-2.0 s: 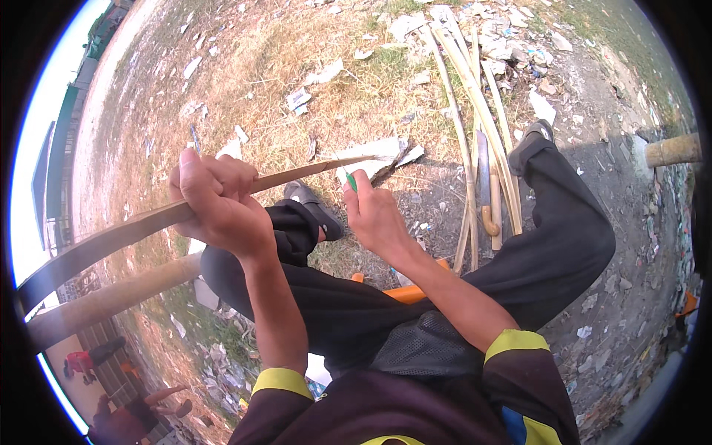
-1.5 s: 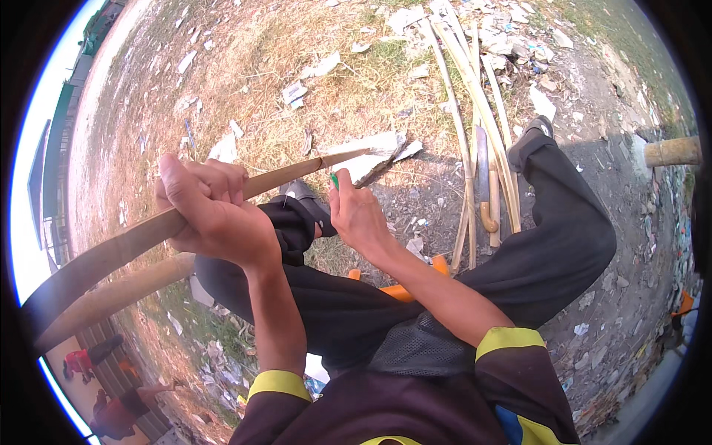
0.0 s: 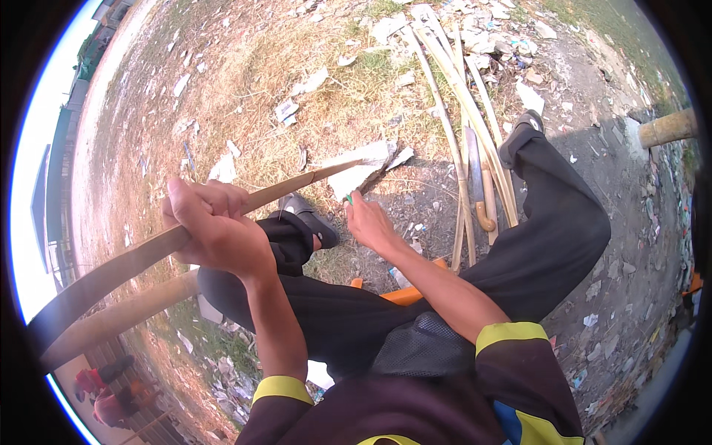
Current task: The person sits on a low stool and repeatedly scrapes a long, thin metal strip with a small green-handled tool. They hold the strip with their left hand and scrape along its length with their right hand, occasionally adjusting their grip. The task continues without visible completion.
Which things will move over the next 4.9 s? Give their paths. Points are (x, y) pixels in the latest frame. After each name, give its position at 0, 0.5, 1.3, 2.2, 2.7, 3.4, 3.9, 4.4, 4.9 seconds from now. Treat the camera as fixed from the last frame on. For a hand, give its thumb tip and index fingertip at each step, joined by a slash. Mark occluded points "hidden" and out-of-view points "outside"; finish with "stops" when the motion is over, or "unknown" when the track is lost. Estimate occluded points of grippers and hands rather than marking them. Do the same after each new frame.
long thin bamboo strip: (256, 199) (250, 205) (240, 202) (228, 196) (239, 191) (253, 210) (260, 198) (244, 190) (232, 175)
small green-handled scraping tool: (348, 198) (327, 191) (332, 181) (338, 174) hidden hidden hidden hidden hidden
left hand: (174, 184)/(201, 215) (168, 191)/(189, 225) (159, 189)/(188, 226) (154, 182)/(176, 210) (161, 174)/(178, 209) (192, 214)/(192, 242) (187, 190)/(197, 222) (166, 173)/(183, 212) (164, 150)/(178, 183)
right hand: (353, 210)/(360, 208) (330, 201)/(337, 197) (331, 190)/(340, 191) (343, 185)/(348, 180) (359, 178)/(365, 175) (352, 186)/(354, 198) (356, 187)/(360, 196) (344, 181)/(347, 187) (346, 171)/(348, 174)

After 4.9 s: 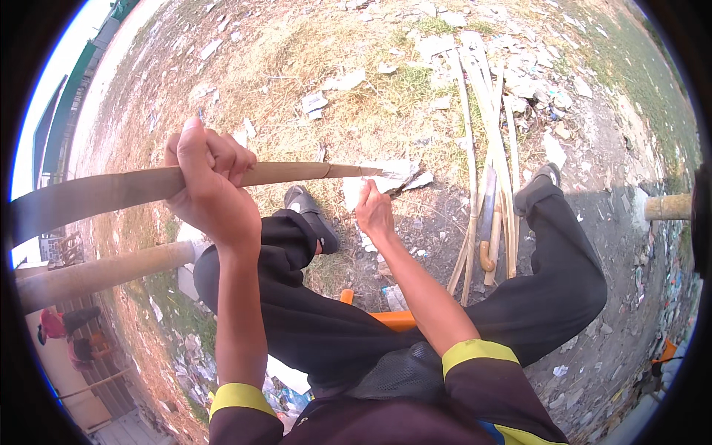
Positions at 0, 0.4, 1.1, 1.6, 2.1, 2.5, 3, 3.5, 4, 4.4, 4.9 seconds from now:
long thin bamboo strip: (265, 172) (243, 177) (242, 178) (245, 174) (248, 178) (254, 188) (260, 188) (247, 184) (251, 186) (260, 187) (261, 180)
left hand: (189, 123)/(199, 168) (180, 135)/(185, 170) (177, 135)/(182, 175) (173, 134)/(182, 176) (178, 137)/(187, 178) (153, 155)/(195, 191) (155, 150)/(200, 192) (148, 148)/(191, 191) (153, 153)/(194, 197) (153, 144)/(193, 194) (157, 136)/(190, 185)
right hand: (367, 183)/(366, 185) (361, 176)/(366, 182) (369, 181)/(373, 182) (374, 179)/(378, 183) (379, 169)/(370, 189) (342, 188)/(342, 198) (352, 187)/(353, 198) (344, 181)/(345, 190) (348, 173)/(350, 191) (353, 178)/(352, 193) (359, 176)/(361, 193)

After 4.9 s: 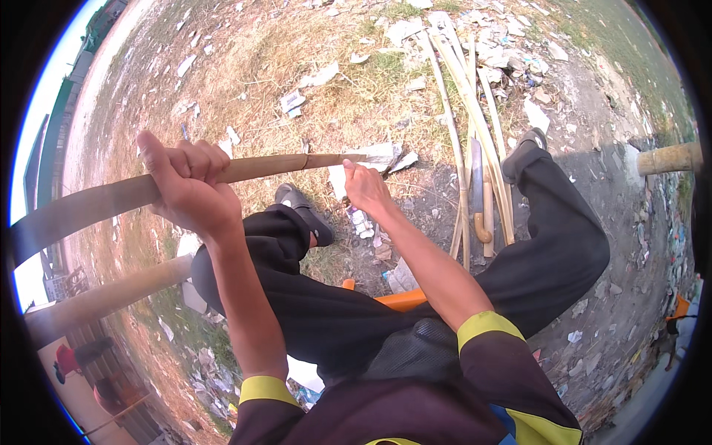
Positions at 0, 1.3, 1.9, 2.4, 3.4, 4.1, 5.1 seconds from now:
left hand: (141, 141)/(176, 183) (142, 134)/(170, 178) (144, 139)/(172, 182) (140, 144)/(168, 185) (168, 150)/(186, 190) (155, 141)/(172, 187) (151, 140)/(164, 184)
right hand: (342, 162)/(346, 180) (351, 165)/(356, 179) (358, 159)/(360, 177) (380, 176)/(382, 189) (349, 171)/(349, 186) (347, 161)/(346, 177) (360, 160)/(362, 178)

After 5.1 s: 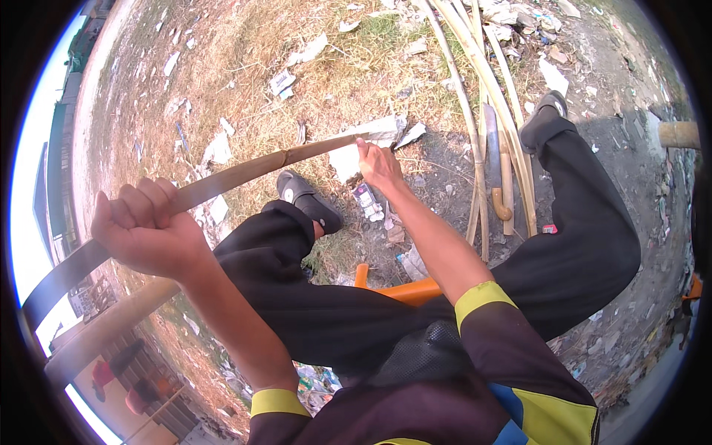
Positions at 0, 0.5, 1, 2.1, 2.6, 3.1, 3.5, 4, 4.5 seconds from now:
long thin bamboo strip: (194, 194) (194, 192) (187, 201) (190, 193) (189, 193) (193, 193) (202, 191) (203, 205) (199, 200)
left hand: (103, 194)/(129, 235) (103, 189)/(130, 229) (103, 198)/(127, 236) (103, 193)/(123, 234) (101, 198)/(126, 236) (102, 204)/(125, 236) (108, 194)/(135, 229) (114, 226)/(134, 250) (108, 210)/(134, 241)
right hand: (360, 139)/(366, 157) (380, 149)/(383, 164) (362, 132)/(364, 152) (372, 136)/(376, 155) (386, 146)/(388, 167) (371, 141)/(372, 165) (381, 148)/(382, 167) (379, 151)/(382, 171) (377, 144)/(379, 165)

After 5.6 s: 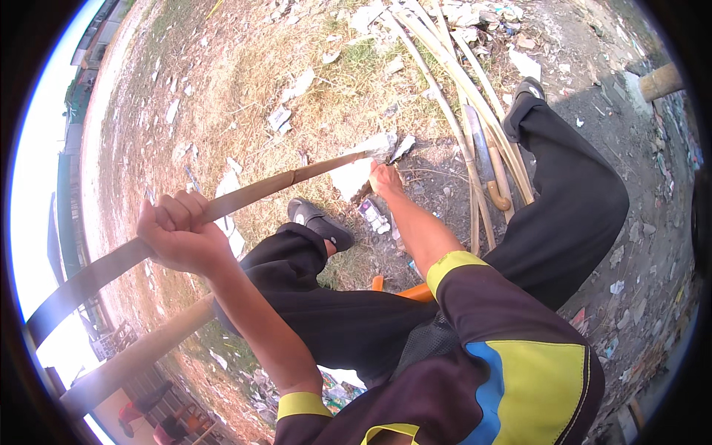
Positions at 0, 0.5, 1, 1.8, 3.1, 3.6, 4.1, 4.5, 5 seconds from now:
long thin bamboo strip: (220, 206) (220, 207) (221, 224) (231, 212) (241, 205) (231, 209) (221, 203) (220, 207) (221, 219)
left hand: (144, 201)/(166, 238) (144, 209)/(167, 243) (148, 224)/(178, 249) (153, 214)/(184, 244) (160, 208)/(188, 239) (151, 216)/(180, 248) (142, 210)/(168, 242) (140, 214)/(169, 246) (163, 222)/(180, 245)
right hand: (373, 156)/(379, 176) (378, 156)/(384, 174) (309, 182)/(328, 200) (327, 175)/(341, 189) (361, 169)/(371, 177) (373, 163)/(379, 173) (361, 160)/(371, 174) (372, 162)/(380, 174) (334, 158)/(344, 179)

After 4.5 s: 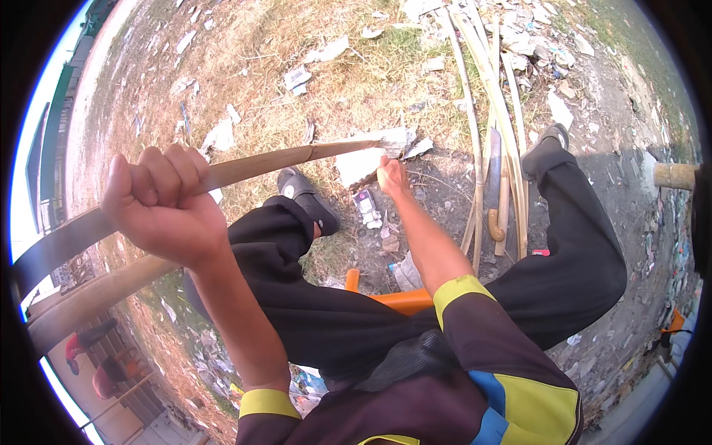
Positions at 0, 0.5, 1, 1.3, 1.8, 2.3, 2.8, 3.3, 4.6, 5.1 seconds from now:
long thin bamboo strip: (222, 174) (224, 192) (231, 205) (234, 200) (235, 195) (232, 189) (224, 196) (218, 190) (223, 188) (223, 186)
left hand: (116, 161)/(147, 210) (144, 179)/(160, 212) (152, 174)/(172, 214) (161, 170)/(173, 212) (149, 168)/(168, 209) (150, 153)/(167, 195) (145, 187)/(161, 217) (135, 190)/(151, 219) (140, 170)/(159, 206) (137, 170)/(157, 208)
right hand: (383, 154)/(385, 168) (355, 143)/(356, 167) (342, 159)/(346, 189) (350, 151)/(357, 187) (353, 162)/(355, 186) (366, 153)/(370, 175) (346, 156)/(350, 183) (336, 158)/(340, 177) (382, 174)/(389, 189) (350, 157)/(355, 186)

